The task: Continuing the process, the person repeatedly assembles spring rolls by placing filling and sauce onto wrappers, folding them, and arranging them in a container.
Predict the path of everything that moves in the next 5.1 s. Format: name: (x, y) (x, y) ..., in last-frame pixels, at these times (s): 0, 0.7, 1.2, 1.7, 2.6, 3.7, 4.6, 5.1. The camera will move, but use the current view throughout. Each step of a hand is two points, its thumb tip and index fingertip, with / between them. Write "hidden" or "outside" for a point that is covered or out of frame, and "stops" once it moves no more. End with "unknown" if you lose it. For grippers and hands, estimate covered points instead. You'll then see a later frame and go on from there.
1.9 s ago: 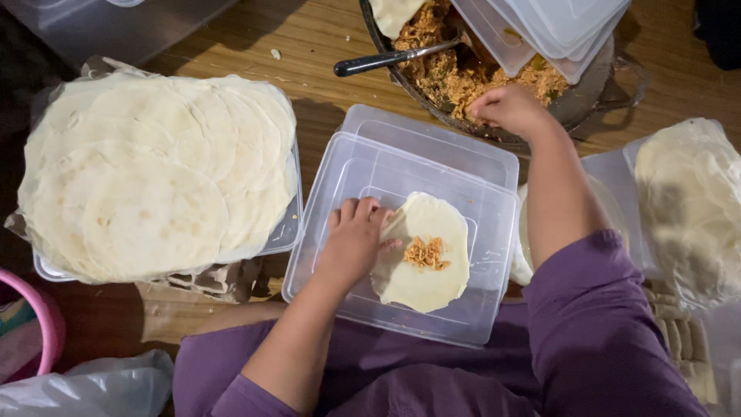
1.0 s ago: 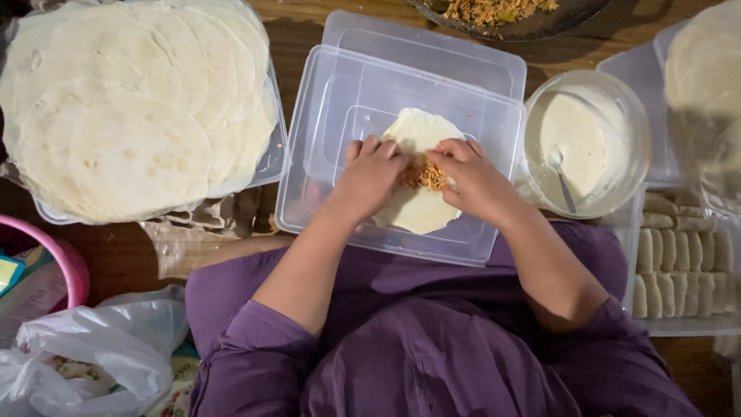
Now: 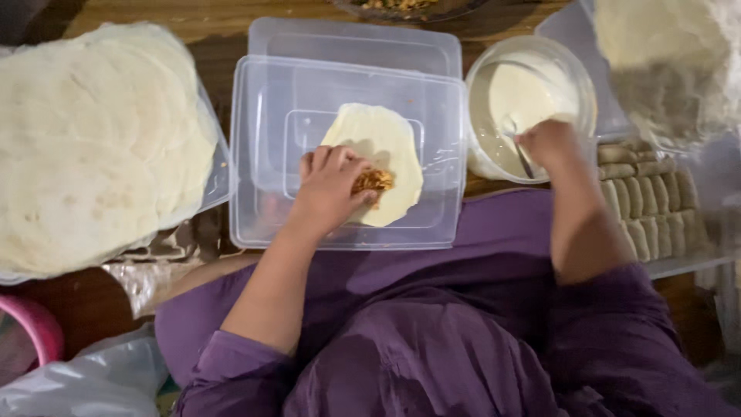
spring roll wrapper: (373, 164) (366, 167) (366, 167) (364, 168) (363, 155) (365, 155) (366, 153) (365, 149)
small metal spoon: (518, 146) (510, 163) (452, 185) (443, 176) (526, 151) stops
left hand: (374, 196)/(369, 168) (349, 191)/(334, 171) (317, 213)/(310, 200) (346, 231)/(342, 221) (357, 201)/(348, 194) (317, 207)/(312, 199) (365, 218)/(360, 183) (368, 215)/(371, 174)
right hand: (522, 134)/(533, 141) (519, 162)/(521, 169) (482, 208)/(476, 200) (482, 206)/(469, 189) (401, 201)/(400, 196) (402, 199)/(396, 173) (382, 203)/(379, 201) (388, 157)/(380, 144)

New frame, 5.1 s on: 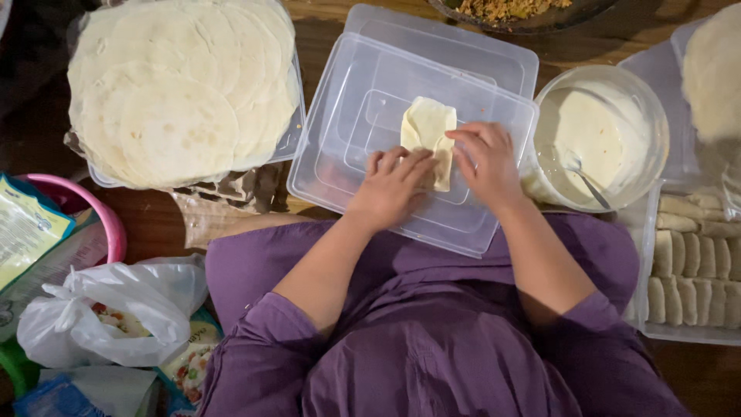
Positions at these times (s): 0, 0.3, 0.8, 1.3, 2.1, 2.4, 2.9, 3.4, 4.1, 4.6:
spring roll wrapper: (430, 141) (427, 138) (428, 138) (430, 132) (430, 117) (435, 108) (439, 92) (445, 104) (440, 103) (648, 182)
left hand: (420, 200)/(433, 161) (421, 200)/(434, 174) (413, 190)/(415, 169) (414, 152)/(409, 130) (410, 144)/(411, 126) (415, 105)/(405, 102) (418, 106)/(421, 81) (401, 82)/(457, 97) (387, 87)/(450, 87) (458, 241)/(466, 214)
right hand: (454, 148)/(449, 134) (447, 128)/(448, 129) (427, 190)/(430, 170) (437, 155)/(438, 148) (442, 143)/(436, 119) (453, 107)/(453, 104) (453, 97)/(453, 76) (457, 139)/(471, 68) (445, 132)/(442, 99) (679, 185)/(661, 162)

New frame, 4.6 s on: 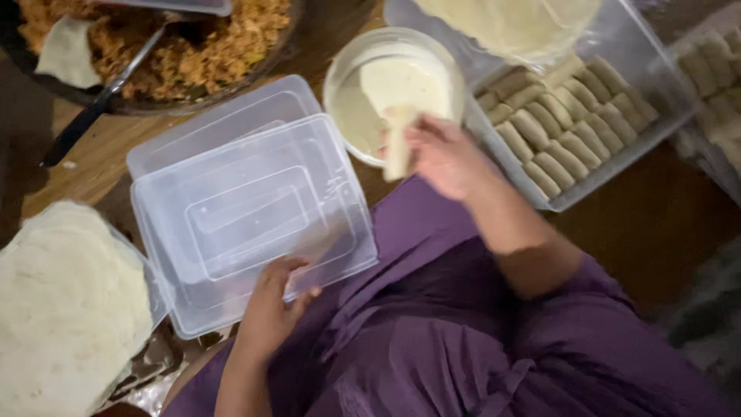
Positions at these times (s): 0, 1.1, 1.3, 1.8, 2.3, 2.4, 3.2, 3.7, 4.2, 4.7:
spring roll wrapper: hidden hidden hidden hidden (106, 346) (99, 347) (67, 327) (268, 288) (237, 191) (248, 212)
clear plastic container lid: (252, 224) (260, 195) (253, 184) stops
left hand: (316, 291)/(307, 264) (284, 258)/(262, 233) (107, 293)/(86, 292) (39, 372)/outside (43, 396)/(16, 397) (32, 405)/(17, 405) outside (123, 345)/(148, 338) (215, 254)/(224, 257) (183, 315)/(165, 290)
right hand: (406, 136)/(393, 121) (480, 102)/(478, 89) (364, 147)/(355, 129) (31, 342)/(14, 341) (23, 390)/(14, 395) (20, 385)/(11, 383) (53, 340)/(44, 348) (208, 277)/(215, 282) (256, 219)/(254, 214) outside

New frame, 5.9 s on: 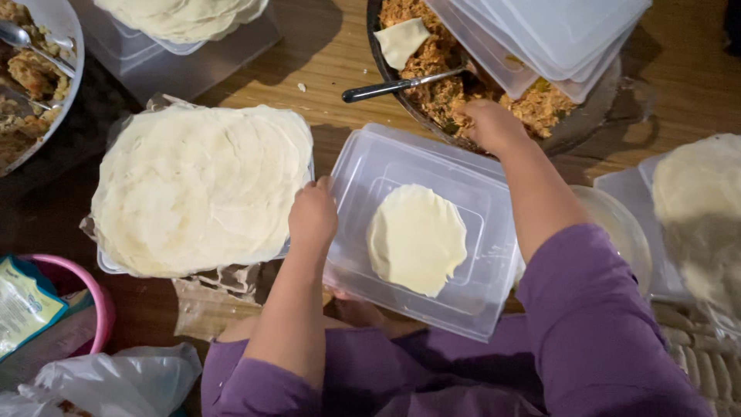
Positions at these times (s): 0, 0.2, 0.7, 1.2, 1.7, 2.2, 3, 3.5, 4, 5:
small metal spoon: (579, 292) (579, 292) (579, 292) (579, 292) (579, 292) (579, 292) (579, 292) (579, 292) (584, 287) (564, 282)
portion of orange shredded filling: hidden hidden (491, 120) (495, 119) (417, 235) (411, 243) (410, 247) (411, 249) (418, 250) (418, 250)
left hand: (331, 201)/(324, 186) (324, 207)/(321, 189) (335, 194)/(320, 178) (348, 198)/(334, 177) (364, 206)/(357, 189) (420, 256)/(417, 235) (396, 244)/(392, 231) (405, 253)/(403, 241) (393, 217)/(378, 202) (335, 241)/(310, 272)
right hand: (468, 135)/(460, 115) (465, 129)/(465, 120) (483, 127)/(486, 126) (490, 119)/(494, 112) (417, 244)/(416, 230) (426, 251)/(426, 239) (425, 250)/(421, 241) (423, 254)/(423, 247) (585, 261)/(590, 272) (592, 308)/(581, 297)

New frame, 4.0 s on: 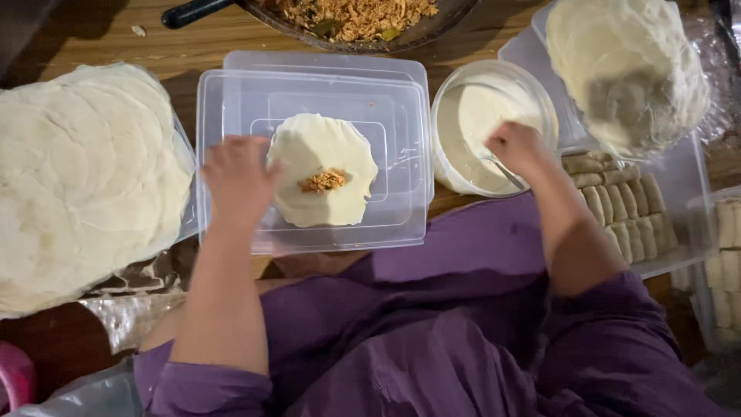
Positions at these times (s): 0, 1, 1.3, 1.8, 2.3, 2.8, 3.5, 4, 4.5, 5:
spring roll wrapper: (322, 169) (322, 169) (322, 169) (322, 169) (322, 169) (326, 167) (326, 153) (327, 150) (322, 154) (327, 156)
small metal spoon: (500, 166) (478, 167) (420, 164) (346, 183) (343, 186) (504, 145) (490, 177) stops
left hand: (280, 156)/(257, 144) (217, 203)/(203, 247) (222, 218)/(210, 251) (220, 222)/(203, 242) (241, 237)/(216, 254) (310, 232)/(308, 226) (305, 190)/(302, 186) (301, 179)/(302, 177) (270, 210)/(272, 207) (270, 204)/(277, 204)
right hand: (492, 140)/(499, 149) (504, 183)/(494, 176) (451, 180)/(440, 171) (382, 191)/(369, 189) (377, 199)/(365, 193) (526, 160)/(515, 158) (353, 182)/(355, 180) (325, 196)/(319, 176) (312, 206)/(301, 197) (382, 183)/(375, 174)

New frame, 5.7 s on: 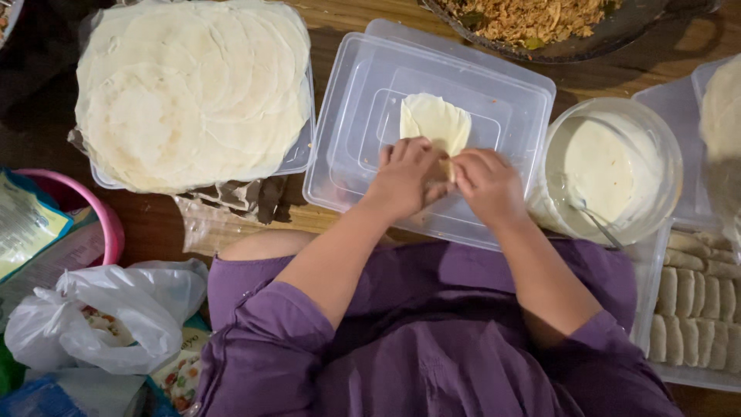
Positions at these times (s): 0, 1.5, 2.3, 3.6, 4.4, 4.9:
spring roll wrapper: (435, 133) (428, 119) (431, 104) (450, 109) (491, 134) outside
left hand: (450, 188)/(442, 159) (405, 132)/(404, 117) (405, 105)/(402, 102) (402, 68)/(469, 80) (476, 113)/(496, 101) (421, 119)/(426, 101)
right hand: (456, 164)/(454, 163) (453, 134)/(447, 128) (453, 102)/(449, 100) (432, 160)/(461, 78) (478, 145)/(473, 115) outside

